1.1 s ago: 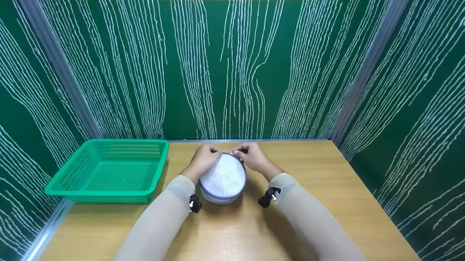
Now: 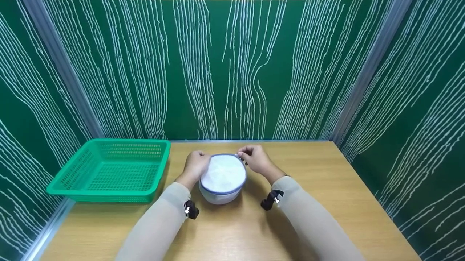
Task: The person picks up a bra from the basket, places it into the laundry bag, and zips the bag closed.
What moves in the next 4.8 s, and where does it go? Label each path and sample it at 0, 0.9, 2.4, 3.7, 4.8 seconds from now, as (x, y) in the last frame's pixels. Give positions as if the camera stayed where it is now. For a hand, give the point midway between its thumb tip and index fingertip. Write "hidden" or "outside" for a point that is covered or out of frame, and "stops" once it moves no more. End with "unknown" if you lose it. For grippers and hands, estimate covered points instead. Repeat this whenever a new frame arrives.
left hand: (217, 157) (236, 154) (220, 154) (236, 156) (220, 156)

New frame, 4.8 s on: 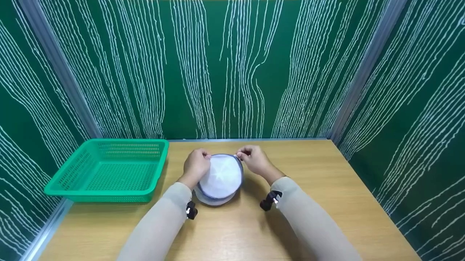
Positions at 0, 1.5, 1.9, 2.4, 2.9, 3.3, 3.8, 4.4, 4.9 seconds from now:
left hand: (219, 155) (236, 153) (231, 151) (221, 151) (219, 151) (233, 151) (229, 151) stops

